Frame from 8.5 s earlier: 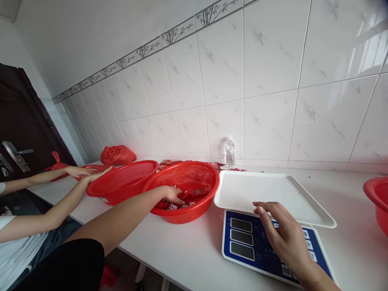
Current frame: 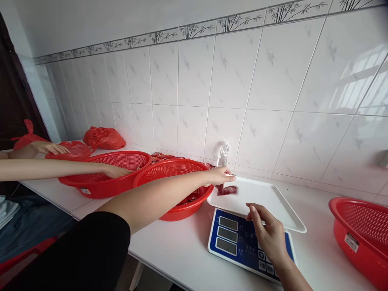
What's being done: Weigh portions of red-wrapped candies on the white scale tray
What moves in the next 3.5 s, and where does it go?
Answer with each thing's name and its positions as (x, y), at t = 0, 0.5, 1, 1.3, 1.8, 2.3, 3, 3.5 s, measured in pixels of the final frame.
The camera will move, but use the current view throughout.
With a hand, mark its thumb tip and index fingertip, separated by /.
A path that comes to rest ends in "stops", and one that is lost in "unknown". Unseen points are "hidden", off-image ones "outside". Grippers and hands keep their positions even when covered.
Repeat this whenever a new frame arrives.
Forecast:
dark red wrapped candies: (227, 190) (247, 198) stops
handful of bright red candy packets: hidden (197, 191) (195, 194) (205, 170) (227, 192) (232, 187) (223, 186) (223, 186)
left hand: (238, 181)/(233, 176) (199, 197)/(200, 189) (191, 199)/(195, 194) (204, 179)/(206, 176) (237, 184)/(233, 181) (252, 208)/(242, 185) (237, 202)/(239, 197) (214, 211)/(215, 217)

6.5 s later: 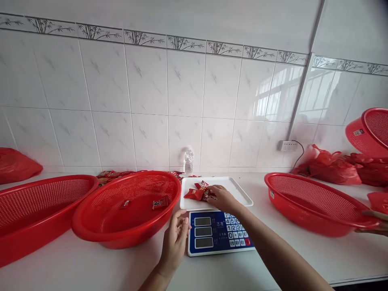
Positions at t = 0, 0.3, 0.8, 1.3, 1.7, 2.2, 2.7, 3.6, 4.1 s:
dark red wrapped candies: (209, 194) (207, 195) (201, 190) (200, 186) (233, 169) hidden hidden hidden hidden
handful of bright red candy packets: (195, 193) (195, 193) (195, 193) (195, 193) (195, 193) (195, 193) (190, 195) (224, 180) hidden
left hand: (187, 220)/(187, 213) (187, 221)/(188, 214) (188, 221)/(188, 215) (189, 221)/(190, 216) (189, 221)/(189, 215) (189, 222)/(191, 217) stops
right hand: (208, 199)/(205, 189) (209, 199)/(206, 192) (192, 201)/(194, 191) (201, 193)/(202, 187) (232, 174)/(234, 170) (286, 186)/(289, 186) (193, 200)/(196, 186) (227, 183)/(226, 179) (284, 185)/(288, 177)

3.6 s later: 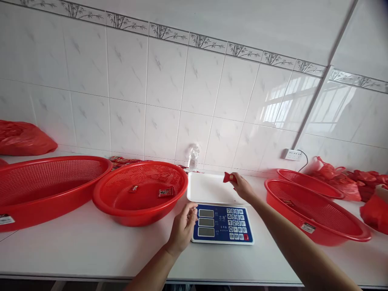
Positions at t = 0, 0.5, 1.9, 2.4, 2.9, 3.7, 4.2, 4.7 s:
left hand: (196, 211)/(199, 208) (196, 210)/(198, 208) (154, 185)/(147, 186) unknown
right hand: (231, 180)/(230, 177) (286, 189)/(290, 182) (223, 199)/(220, 194) (222, 198)/(218, 194) (222, 199)/(219, 194) (221, 199)/(218, 197) stops

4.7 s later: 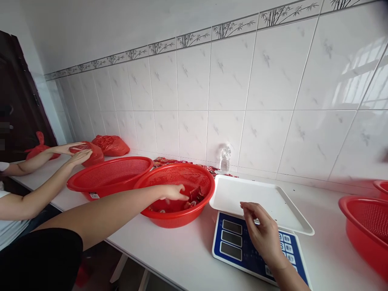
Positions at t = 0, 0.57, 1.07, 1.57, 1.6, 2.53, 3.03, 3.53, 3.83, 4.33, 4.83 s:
bunch of small red candy packets: hidden hidden hidden hidden hidden (198, 199) (197, 194) (207, 170) (225, 193) (230, 194) (230, 194)
small red wrapped candies: hidden hidden hidden hidden hidden hidden hidden hidden hidden (200, 196) (211, 196)
left hand: (191, 200)/(186, 195) (187, 223)/(191, 218) (184, 221)/(200, 198) (192, 206)/(195, 200) (194, 203)/(194, 199) (195, 209)/(200, 203) (193, 202)/(198, 196) (207, 182)/(211, 175) (231, 188)/(232, 174) (190, 212)/(204, 199) unknown

